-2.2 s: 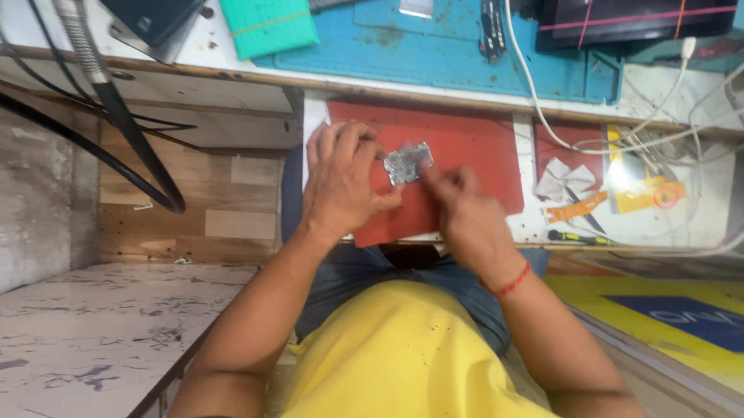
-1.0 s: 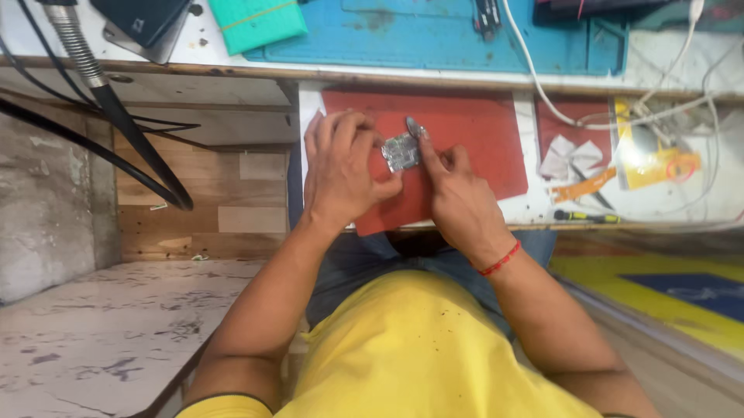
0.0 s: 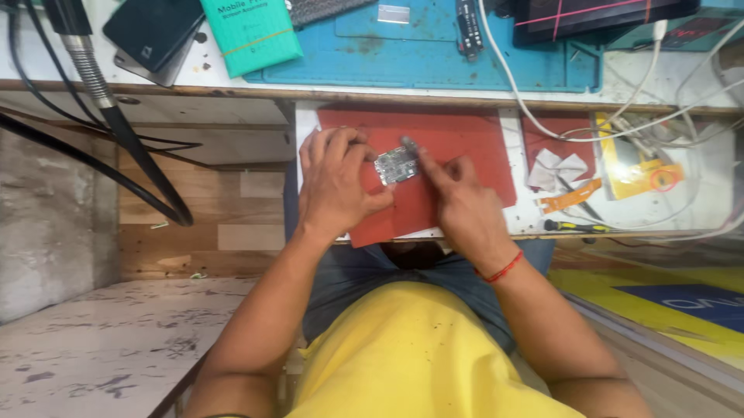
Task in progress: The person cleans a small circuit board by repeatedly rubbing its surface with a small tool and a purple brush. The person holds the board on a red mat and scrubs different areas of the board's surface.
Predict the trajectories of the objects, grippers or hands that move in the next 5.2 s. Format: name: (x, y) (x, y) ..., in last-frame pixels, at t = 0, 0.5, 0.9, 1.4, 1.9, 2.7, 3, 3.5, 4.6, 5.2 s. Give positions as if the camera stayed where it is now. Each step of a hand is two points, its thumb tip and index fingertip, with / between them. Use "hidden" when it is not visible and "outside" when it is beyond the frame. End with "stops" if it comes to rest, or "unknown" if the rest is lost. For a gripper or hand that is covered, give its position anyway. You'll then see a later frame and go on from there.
small purple cleaning brush: (416, 151) (409, 148) (401, 178) (399, 169) (406, 170) (421, 147) (418, 145) (393, 182) (419, 151) (405, 173)
left hand: (387, 194)/(370, 163) (387, 191)/(370, 157) (390, 191)/(373, 157) (388, 188)/(370, 159) (390, 188)/(370, 156) (389, 191)/(370, 156) (389, 187)/(371, 152) (389, 189)/(370, 144) (392, 186)/(374, 152) (392, 189)/(374, 156)

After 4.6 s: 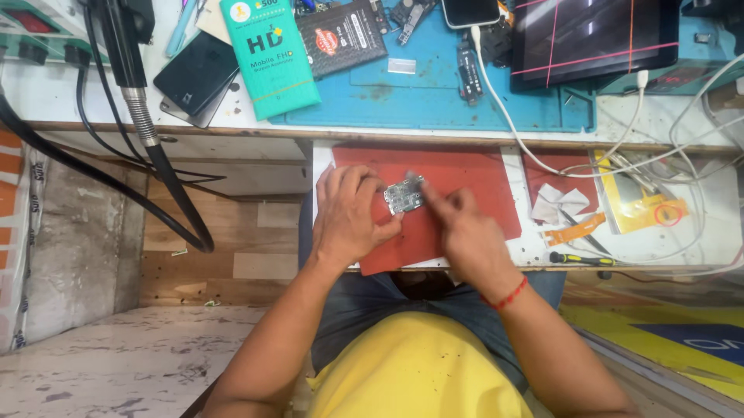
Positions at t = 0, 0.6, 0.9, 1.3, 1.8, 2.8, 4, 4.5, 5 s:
small purple cleaning brush: (422, 186) (409, 206) (408, 206) (419, 187) (415, 200) (420, 193) (420, 182) (413, 202) (430, 198)
small silver circuit board: (405, 195) (406, 196) (408, 195) (402, 199) (404, 195) (403, 196) (404, 197) (398, 213) (408, 209)
left hand: (397, 218)/(380, 187) (397, 221)/(380, 190) (397, 221)/(381, 190) (394, 221)/(379, 191) (395, 220)/(382, 188) (396, 221)/(381, 190) (400, 226)/(381, 189) (396, 234)/(375, 201) (404, 236)/(382, 204)
right hand: (448, 232)/(419, 194) (446, 232)/(418, 197) (444, 233)/(415, 199) (446, 228)/(421, 192) (448, 235)/(419, 195) (449, 229)/(421, 191) (448, 230)/(421, 190) (441, 229)/(416, 192) (457, 245)/(436, 201)

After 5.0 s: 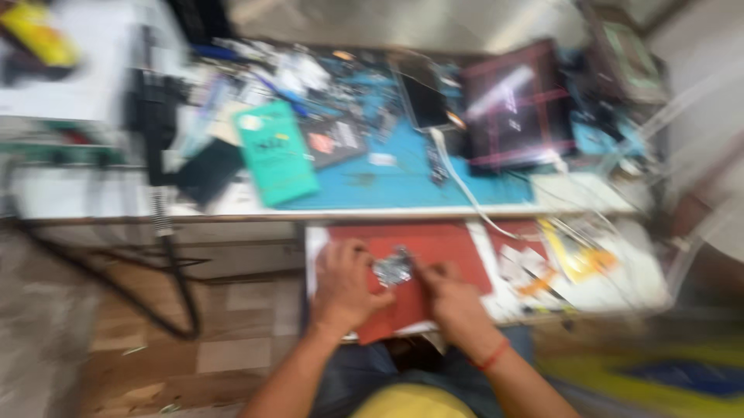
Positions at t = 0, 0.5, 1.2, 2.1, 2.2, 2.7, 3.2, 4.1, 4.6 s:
small purple cleaning brush: (409, 258) (406, 275) (400, 258) (396, 250) (389, 272) (383, 276) (393, 276) (392, 285) (392, 284)
left hand: (389, 294)/(368, 266) (382, 294)/(367, 267) (385, 296)/(367, 271) (379, 287)/(362, 264) (379, 283)/(361, 257) (377, 286)/(361, 261) (379, 287)/(362, 261) (385, 294)/(366, 267) (384, 294)/(365, 269)
right hand: (437, 299)/(415, 261) (423, 296)/(401, 260) (428, 299)/(403, 266) (425, 290)/(399, 261) (424, 288)/(396, 258) (421, 294)/(389, 270) (432, 291)/(395, 267) (436, 302)/(402, 272) (426, 306)/(402, 273)

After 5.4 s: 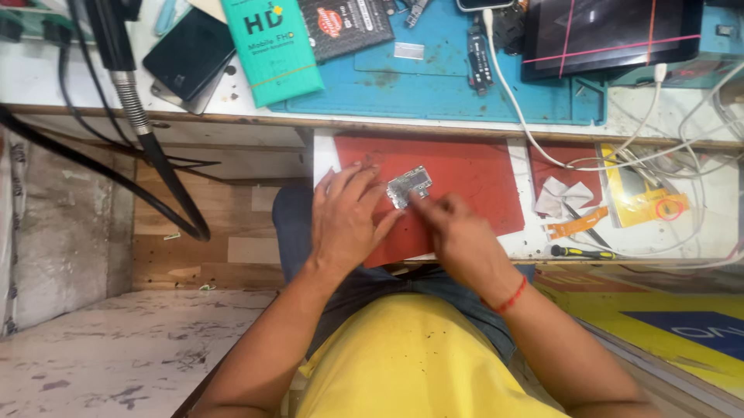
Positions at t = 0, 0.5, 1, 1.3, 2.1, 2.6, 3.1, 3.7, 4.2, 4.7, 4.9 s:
small purple cleaning brush: (413, 197) (423, 199) (423, 199) (426, 176) (410, 203) (402, 204) (397, 205) (419, 175) (421, 171) (421, 192) (399, 182)

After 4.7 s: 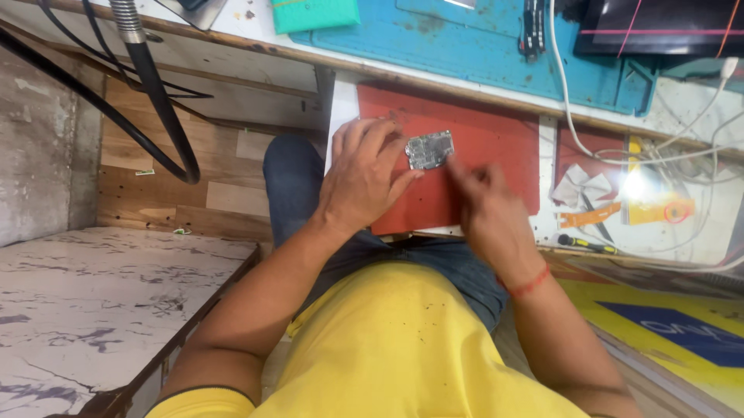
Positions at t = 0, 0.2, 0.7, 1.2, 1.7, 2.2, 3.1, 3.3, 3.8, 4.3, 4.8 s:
small purple cleaning brush: (448, 160) (426, 147) (439, 169) (447, 152) (455, 144) (454, 133) (431, 165) (423, 169) (430, 156) (429, 179) (425, 176)
right hand: (470, 207)/(448, 166) (458, 204)/(433, 160) (467, 202)/(444, 159) (465, 190)/(445, 150) (473, 191)/(453, 151) (473, 192)/(449, 145) (464, 191)/(443, 154) (464, 195)/(437, 160) (468, 197)/(443, 159) (465, 203)/(439, 159) (460, 209)/(437, 169)

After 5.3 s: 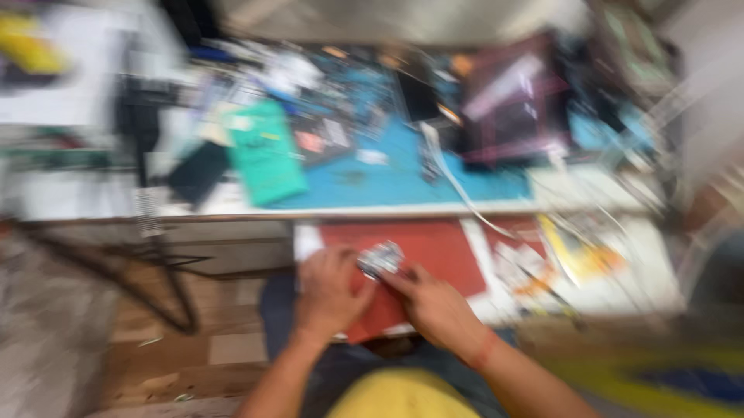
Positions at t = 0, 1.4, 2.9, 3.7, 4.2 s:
small purple cleaning brush: (381, 273) (384, 254) (388, 267) (389, 264) (386, 236)
right hand: (399, 286)/(378, 260) (409, 283)/(386, 250) (416, 292)/(388, 260) (415, 282)/(389, 255) (417, 276)/(393, 243)

